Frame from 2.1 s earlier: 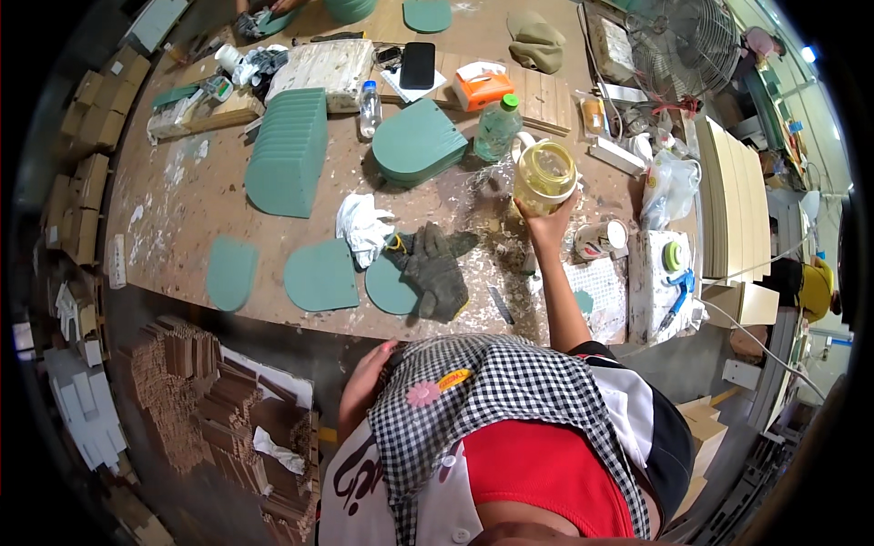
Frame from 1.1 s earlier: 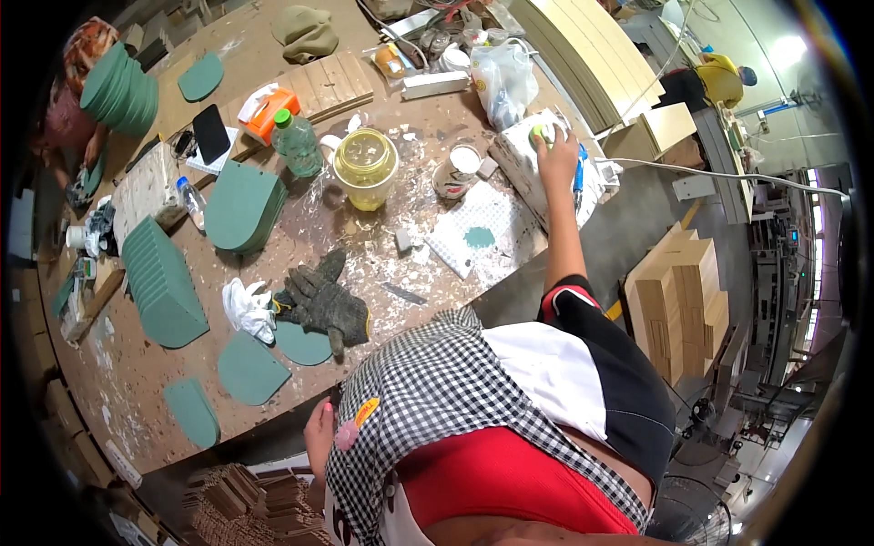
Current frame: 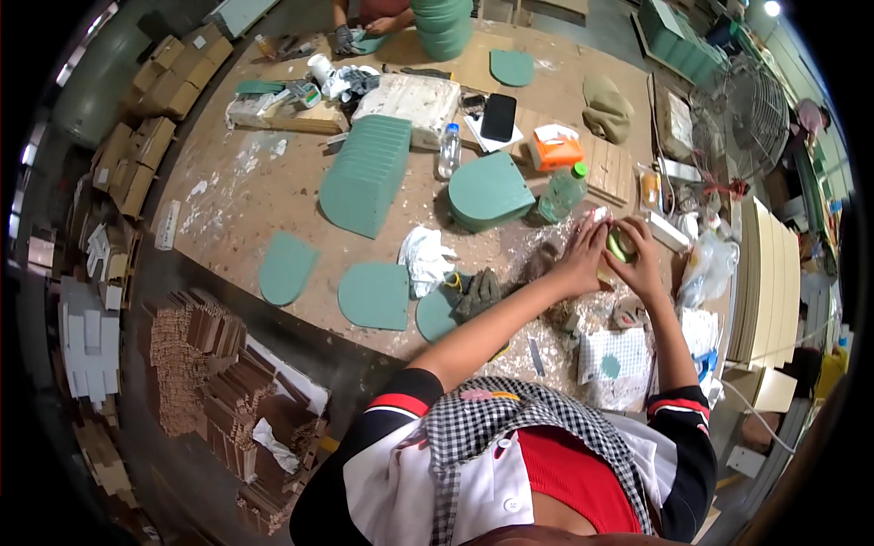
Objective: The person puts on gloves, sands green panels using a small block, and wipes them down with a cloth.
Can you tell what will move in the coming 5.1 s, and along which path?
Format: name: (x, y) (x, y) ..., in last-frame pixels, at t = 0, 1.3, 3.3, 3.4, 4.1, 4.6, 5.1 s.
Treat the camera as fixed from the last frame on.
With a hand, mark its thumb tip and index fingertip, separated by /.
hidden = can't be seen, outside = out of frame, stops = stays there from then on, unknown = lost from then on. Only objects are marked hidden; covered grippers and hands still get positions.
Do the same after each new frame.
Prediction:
yellow water jug with white handle: (609, 251) (614, 255) (686, 264) (684, 263) stops
green and white jug lid: (621, 244) (622, 239) (710, 254) stops
left hand: (609, 292)/(603, 219) (610, 276)/(608, 225) outside outside (127, 385)/(118, 377) (163, 433)/(177, 438) (147, 401)/(177, 429)
right hand: (608, 253)/(615, 221) (610, 237)/(622, 217) (668, 286)/(683, 276) (651, 290)/(665, 280) (377, 325)/(372, 311) (420, 326)/(420, 315) (440, 330)/(440, 317)

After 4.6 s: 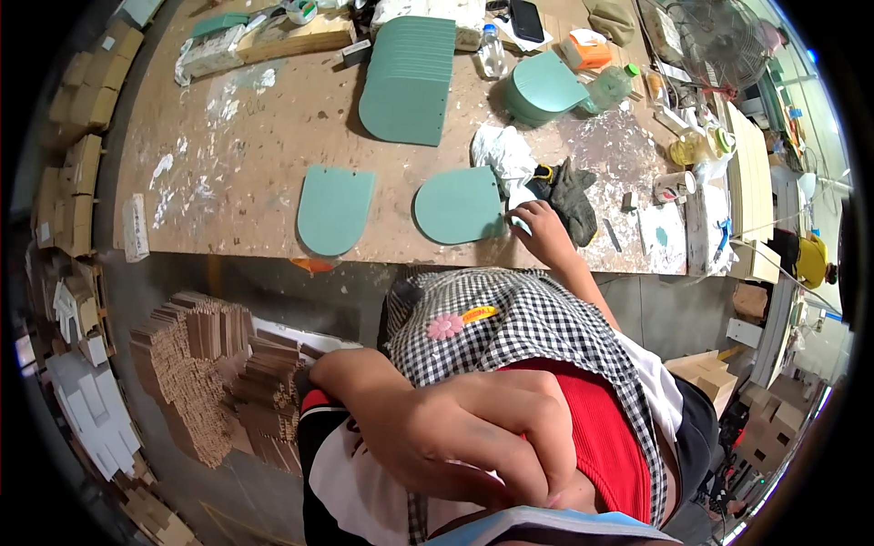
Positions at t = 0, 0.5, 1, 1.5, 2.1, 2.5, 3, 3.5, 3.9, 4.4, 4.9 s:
grey work glove with yellow cuff: (553, 184) (553, 184) (553, 184) (553, 184) (507, 179) (491, 186) (466, 186) (459, 202) (440, 208) (434, 194) (429, 179)
grey work glove with yellow cuff: (575, 205) (575, 205) (570, 187) (603, 167) (562, 191) stops
left hand: (503, 527)/(526, 507) (610, 492)/(642, 461) (640, 440)/(698, 409) (409, 241)/(430, 222) (503, 176)/(495, 167) (496, 210)/(479, 174) (466, 215)/(464, 193) (418, 219)/(427, 221) (412, 211)/(423, 205) (417, 198)/(442, 195) (411, 185)/(440, 181)
right hand: (514, 229)/(512, 217) (535, 228)/(534, 214) (576, 207)/(577, 195) (610, 173)/(606, 160) (535, 177)/(528, 171) (501, 166)/(498, 149) (477, 198)/(481, 191) (451, 242)/(456, 231) (437, 263)/(440, 246) (437, 254)/(443, 239) (437, 247)/(441, 228)

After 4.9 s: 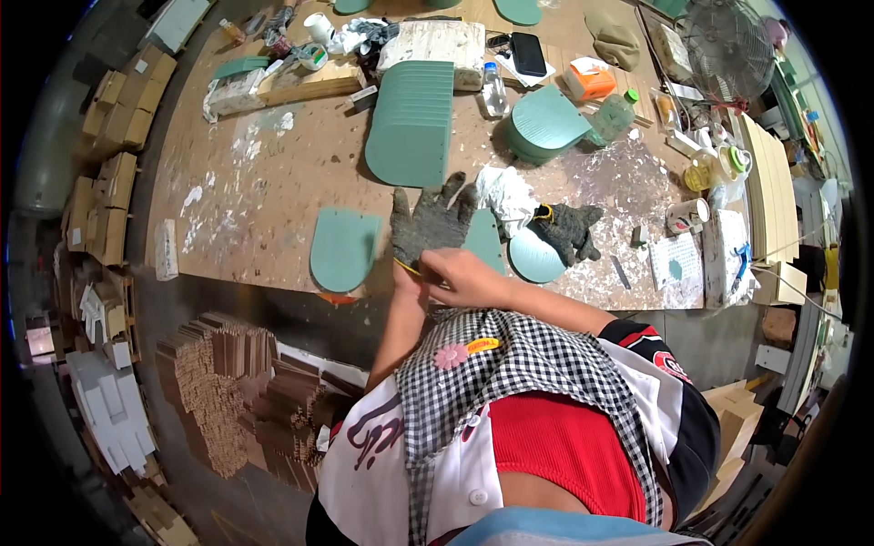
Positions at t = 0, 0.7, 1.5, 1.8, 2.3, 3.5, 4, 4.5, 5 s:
grey work glove with yellow cuff: (430, 222) (431, 196) hidden hidden hidden hidden hidden hidden hidden
left hand: (414, 229)/(442, 224) (407, 184)/(426, 157) (345, 205)/(361, 157) (381, 241)/(464, 255) (379, 286)/(446, 290) (379, 345)/(419, 327) (422, 374)/(464, 365) (394, 312)/(426, 297) (477, 258)/(487, 244)
right hand: (429, 289)/(432, 271) (428, 263)/(414, 249) (436, 238)/(422, 237) (433, 277)/(419, 269) (405, 298)/(394, 291) outside outside (670, 189)/(658, 169) (549, 228)/(551, 209)

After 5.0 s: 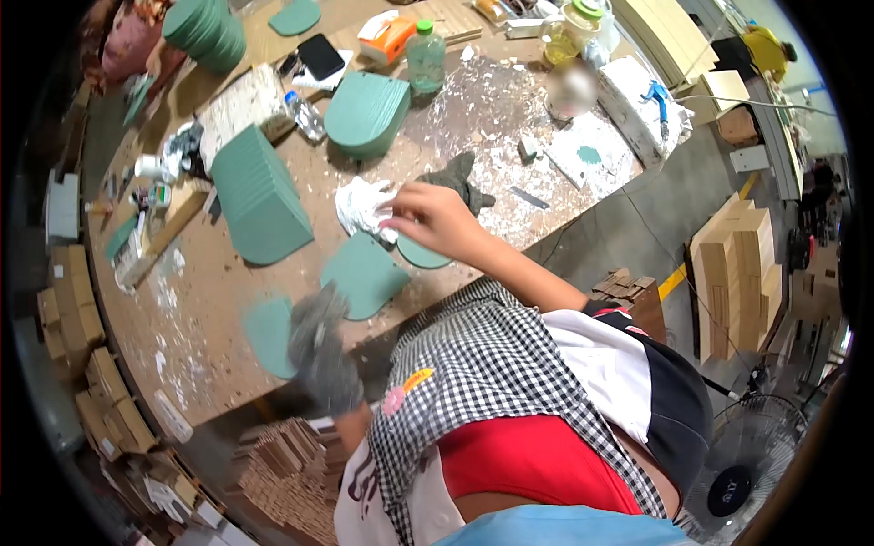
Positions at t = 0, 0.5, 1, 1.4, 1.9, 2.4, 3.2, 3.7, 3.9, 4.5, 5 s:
grey work glove with yellow cuff: (456, 184) (456, 184) (456, 184) (456, 184) (456, 184) (438, 188) (269, 272) (301, 284) (313, 282) (301, 249) (312, 293)
left hand: (328, 326)/(332, 303) (305, 542)/(298, 518) outside/(312, 530) outside/(334, 542) outside/(317, 539) (312, 395)/(314, 383) (276, 291)/(264, 282) (351, 291)/(342, 284) (359, 285)/(353, 278) (314, 298)/(310, 290) (363, 313)/(355, 307)
right hand: (394, 232)/(382, 214) (732, 474)/(672, 499) outside unknown

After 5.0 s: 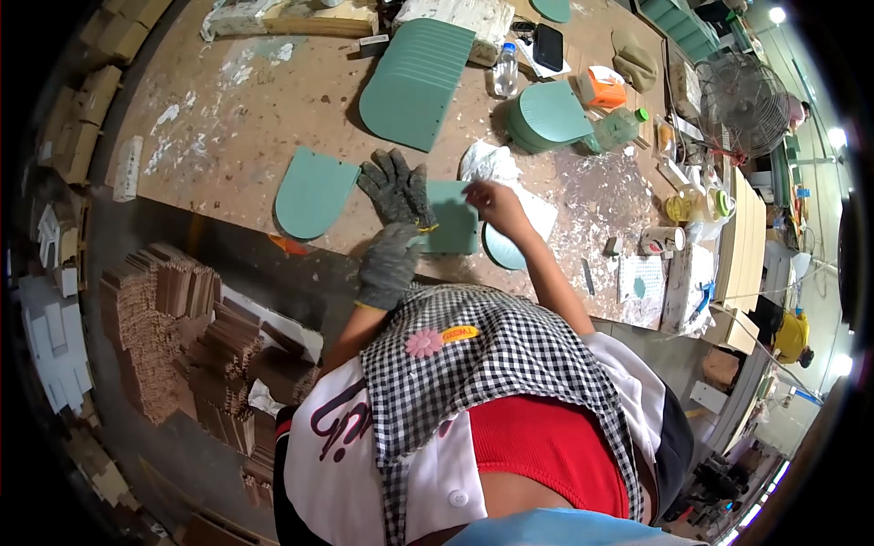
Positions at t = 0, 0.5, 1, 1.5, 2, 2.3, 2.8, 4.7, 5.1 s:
grey work glove with yellow cuff: (399, 188) (403, 177) (436, 197) (429, 191) (455, 190) (482, 179) (487, 168) hidden hidden
left hand: (417, 243)/(413, 233) (413, 202)/(409, 194) (450, 244)/(447, 229) (431, 218)/(430, 198) (477, 235)/(482, 222) (492, 238)/(494, 224) (504, 223)/(515, 208) (424, 271)/(433, 253) (386, 318)/(391, 299)
right hand: (469, 202)/(463, 193) (441, 231)/(432, 209) (452, 191)/(442, 190) (452, 195)/(436, 182) (464, 177)/(438, 165) (457, 190)/(441, 161) (474, 159)/(450, 138) (414, 226)/(379, 238) (396, 247)/(346, 277)

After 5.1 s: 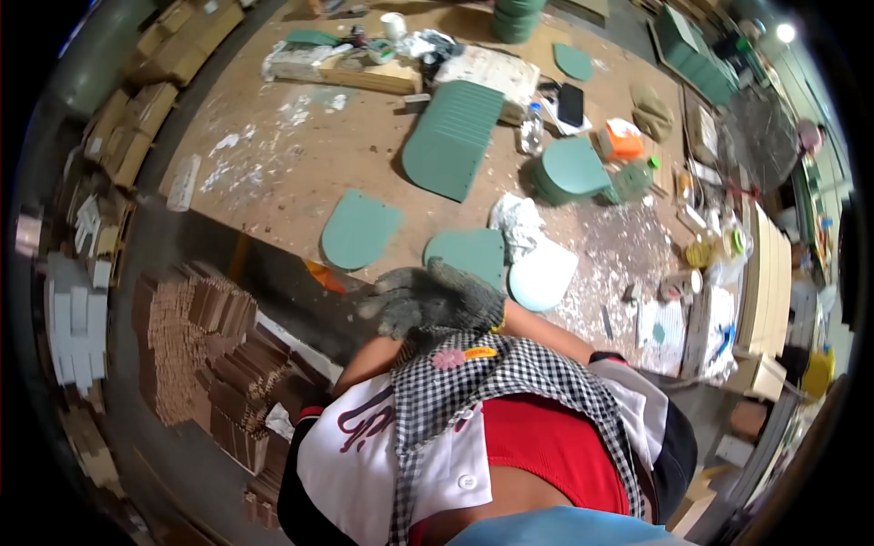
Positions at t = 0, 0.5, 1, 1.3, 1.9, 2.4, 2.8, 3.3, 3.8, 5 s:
white cloth: (516, 222) (516, 222) (516, 222) (516, 222) (516, 222) (516, 222) (516, 222) (532, 208) (494, 283) (486, 291)
green rounded panel: (466, 255) (466, 255) (466, 255) (466, 255) (466, 255) (466, 255) (466, 255) (476, 255) (466, 260) (438, 272)
left hand: (414, 343)/(421, 327) (389, 356)/(397, 346) (357, 368)/(360, 354) (360, 356)/(360, 340) (413, 292)/(418, 281) (467, 245)/(458, 229) (485, 276)/(483, 265) (445, 279)/(429, 248) (447, 276)/(429, 247) (422, 300)/(430, 287)
right hand: (429, 266)/(383, 289) (419, 335)/(389, 331) (379, 340)/(353, 340) (395, 329)/(360, 329) (406, 246)/(396, 234) (438, 208)/(446, 198) (478, 212)/(477, 188) (537, 207)/(551, 187) (491, 274)/(501, 267) (488, 280)/(484, 260)

